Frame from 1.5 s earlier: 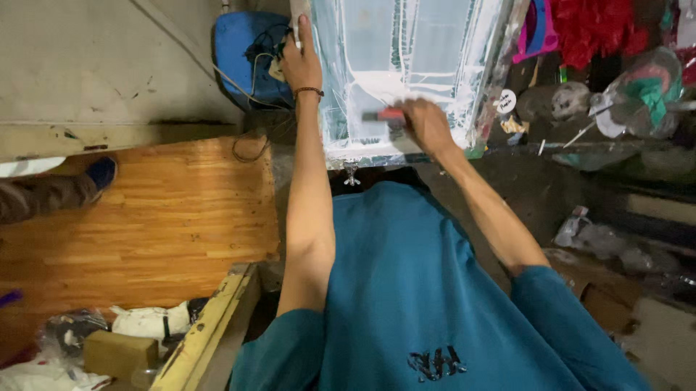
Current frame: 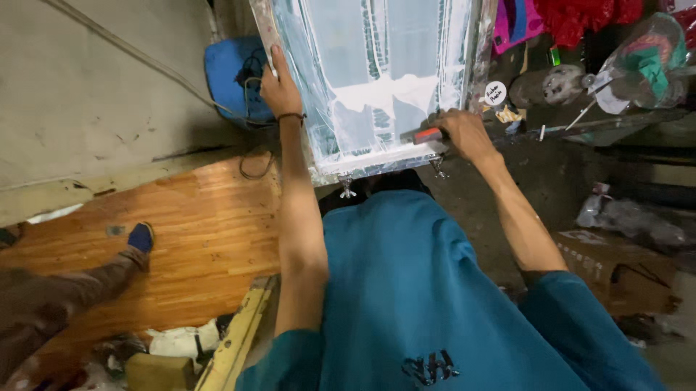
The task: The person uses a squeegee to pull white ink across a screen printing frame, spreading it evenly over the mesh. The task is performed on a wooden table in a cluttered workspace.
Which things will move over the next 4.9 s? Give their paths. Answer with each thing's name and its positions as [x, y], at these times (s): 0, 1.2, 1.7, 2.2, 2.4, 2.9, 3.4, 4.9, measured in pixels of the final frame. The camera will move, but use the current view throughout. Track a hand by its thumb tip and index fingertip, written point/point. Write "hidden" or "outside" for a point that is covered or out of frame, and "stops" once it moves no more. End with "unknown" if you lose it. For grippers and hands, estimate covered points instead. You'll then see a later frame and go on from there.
red and black squeegee: [440, 131] [442, 138] [443, 138] [448, 142] [448, 143] [455, 136] [418, 96] [361, 110]
ink-covered screen printing frame: [381, 54] [367, 39] [372, 35] [362, 35] [359, 35] [366, 38] [374, 43] [382, 32]
left hand: [275, 51]/[282, 56] [258, 63]/[267, 63] [262, 51]/[266, 61] [258, 63]/[269, 74] [257, 64]/[270, 81] [263, 67]/[271, 73] [268, 63]/[273, 69] [275, 49]/[277, 59]
right hand: [453, 130]/[430, 126] [434, 150]/[433, 127] [436, 150]/[435, 128] [437, 152]/[435, 131] [440, 153]/[436, 132] [444, 147]/[441, 126] [417, 95]/[409, 94] [357, 111]/[351, 110]

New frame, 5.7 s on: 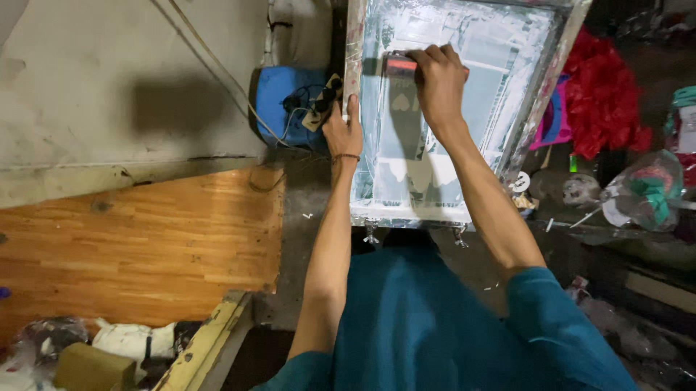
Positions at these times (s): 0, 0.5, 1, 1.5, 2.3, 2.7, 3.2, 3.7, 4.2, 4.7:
red and black squeegee: [425, 65] [401, 126] [453, 206] [468, 211] [482, 202] [475, 203] [483, 202] [473, 202] [466, 200] [459, 212]
ink-covered screen printing frame: [448, 114] [428, 107] [443, 117] [435, 108] [414, 95] [410, 110] [407, 104] [409, 106] [420, 113] [438, 132]
left hand: [353, 100]/[348, 101] [350, 91]/[344, 102] [350, 100]/[347, 105] [340, 99]/[340, 98] [328, 86]/[320, 82] [334, 89]/[328, 109] [328, 82]/[332, 117] [331, 87]/[332, 112] [337, 91]/[334, 109] [350, 101]/[351, 107]
right hand: [425, 67]/[407, 52] [395, 126]/[391, 120] [446, 216]/[450, 195] [458, 218]/[466, 201] [465, 209]/[473, 190] [470, 211]/[473, 193] [470, 207]/[480, 193] [461, 209]/[467, 193] [456, 210]/[462, 191] [449, 219]/[454, 203]

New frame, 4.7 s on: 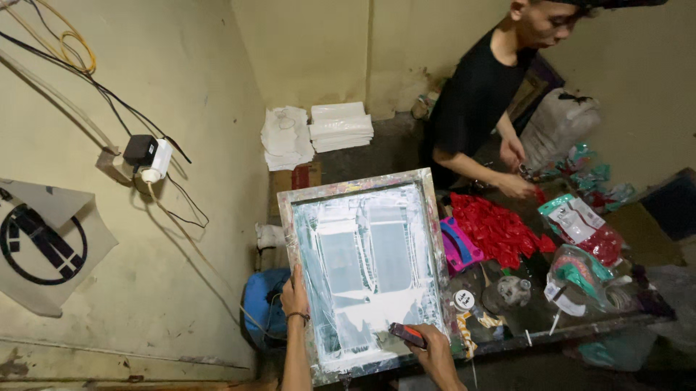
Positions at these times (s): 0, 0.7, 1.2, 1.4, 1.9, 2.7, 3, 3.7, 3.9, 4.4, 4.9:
red and black squeegee: [413, 337] [417, 318] [403, 304] [401, 293] [401, 220] [391, 236] [387, 255] [344, 229] [349, 284] [344, 245] [353, 293]
ink-covered screen printing frame: [367, 274] [366, 262] [366, 264] [368, 261] [370, 261] [367, 268] [364, 276] [378, 262] [375, 261] [372, 267] [366, 267]
left hand: [295, 267]/[304, 275] [291, 273]/[298, 276] [295, 273]/[298, 277] [292, 274]/[297, 278] [294, 278]/[300, 282] [300, 273]/[306, 290] [300, 279]/[301, 294] [300, 275]/[305, 284] [300, 274]/[302, 279] [305, 272]/[312, 287] [304, 268]/[309, 285]
right hand: [409, 347]/[406, 329] [417, 331]/[410, 309] [404, 307]/[396, 304] [399, 296]/[397, 295] [397, 219]/[389, 210] [386, 238]/[378, 232] [384, 254]/[377, 250] [336, 226]/[331, 223] [344, 284]/[338, 279] [341, 246]/[332, 241] [348, 295]/[343, 294]

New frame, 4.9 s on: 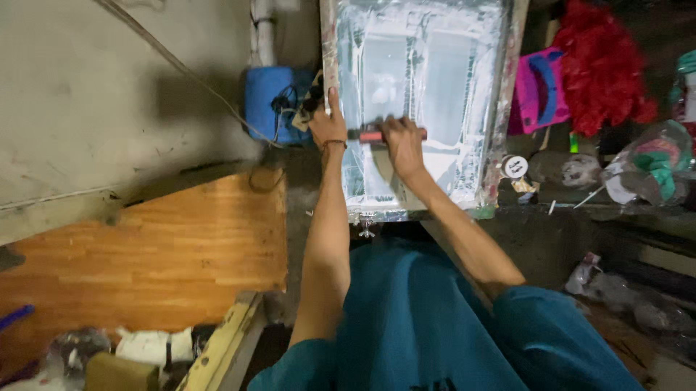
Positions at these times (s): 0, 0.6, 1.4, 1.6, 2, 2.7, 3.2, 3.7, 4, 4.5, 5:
red and black squeegee: [393, 134] [444, 211] [482, 196] [478, 197] [480, 191] [424, 98] [443, 213] [433, 210] [413, 180] [427, 184] [468, 178]
ink-covered screen printing frame: [419, 100] [434, 102] [418, 94] [421, 97] [420, 100] [442, 100] [435, 98] [430, 107] [428, 106] [426, 104] [413, 99]
left hand: [333, 88]/[334, 106] [325, 100]/[331, 107] [317, 104]/[316, 109] [319, 102]/[316, 106] [318, 100]/[313, 105] [325, 102]/[330, 111] [328, 106]/[332, 113] [328, 103]/[331, 111] [326, 105]/[330, 109] [323, 108]/[324, 103] [318, 102]/[318, 98]
right hand: [386, 134]/[380, 132] [438, 223]/[443, 201] [469, 201]/[478, 189] [466, 203]/[476, 191] [468, 198]/[479, 184] [421, 112]/[417, 85] [435, 224]/[442, 204] [427, 214]/[420, 200] [410, 180]/[402, 174] [428, 188]/[419, 173] [463, 187]/[460, 173]

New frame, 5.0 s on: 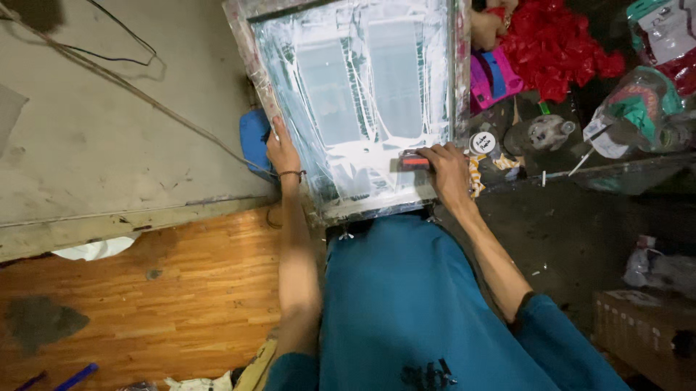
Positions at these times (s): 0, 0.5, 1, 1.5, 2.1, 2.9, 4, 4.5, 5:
red and black squeegee: [428, 159] [423, 150] [405, 101] [406, 97] [398, 58] [356, 145] [339, 92] [347, 97] [387, 148]
left hand: [274, 117]/[281, 118] [275, 115]/[283, 122] [276, 125]/[286, 128] [276, 127]/[285, 123] [292, 120]/[300, 131] [285, 116]/[297, 130] [287, 120]/[298, 128] [294, 116]/[307, 135] [286, 115]/[298, 125]
right hand: [426, 169]/[419, 155] [423, 160]/[411, 142] [400, 101]/[392, 103] [406, 92]/[390, 82] [396, 59]/[383, 51] [352, 150]/[346, 147] [345, 94]/[326, 85] [353, 95]/[347, 95] [387, 160]/[379, 140]

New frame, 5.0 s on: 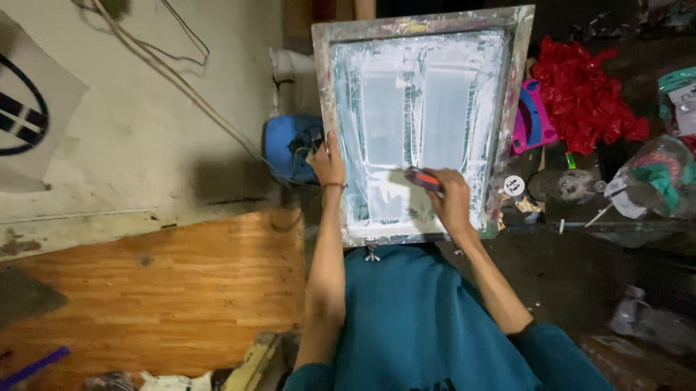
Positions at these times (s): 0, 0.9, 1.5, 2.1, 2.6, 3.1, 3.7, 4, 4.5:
red and black squeegee: [431, 181] [467, 211] [477, 216] [431, 198] [425, 194] [453, 205] [423, 221] [408, 213] [400, 220]
ink-covered screen printing frame: [419, 130] [402, 127] [403, 128] [416, 135] [416, 133] [415, 139] [417, 145] stops
left hand: [332, 133]/[338, 142] [322, 133]/[324, 145] [322, 133]/[324, 147] [327, 137]/[334, 143] [328, 138]/[334, 138] [328, 141]/[341, 141] [331, 143]/[341, 140] [331, 145]/[341, 142] [331, 142]/[340, 136]
right hand: [428, 193]/[424, 173] [461, 219]/[470, 207] [467, 222]/[474, 209] [432, 202]/[420, 191] [425, 197]/[415, 182] [458, 213]/[446, 195] [428, 231]/[413, 216] [409, 220]/[399, 205] [404, 222]/[392, 217]

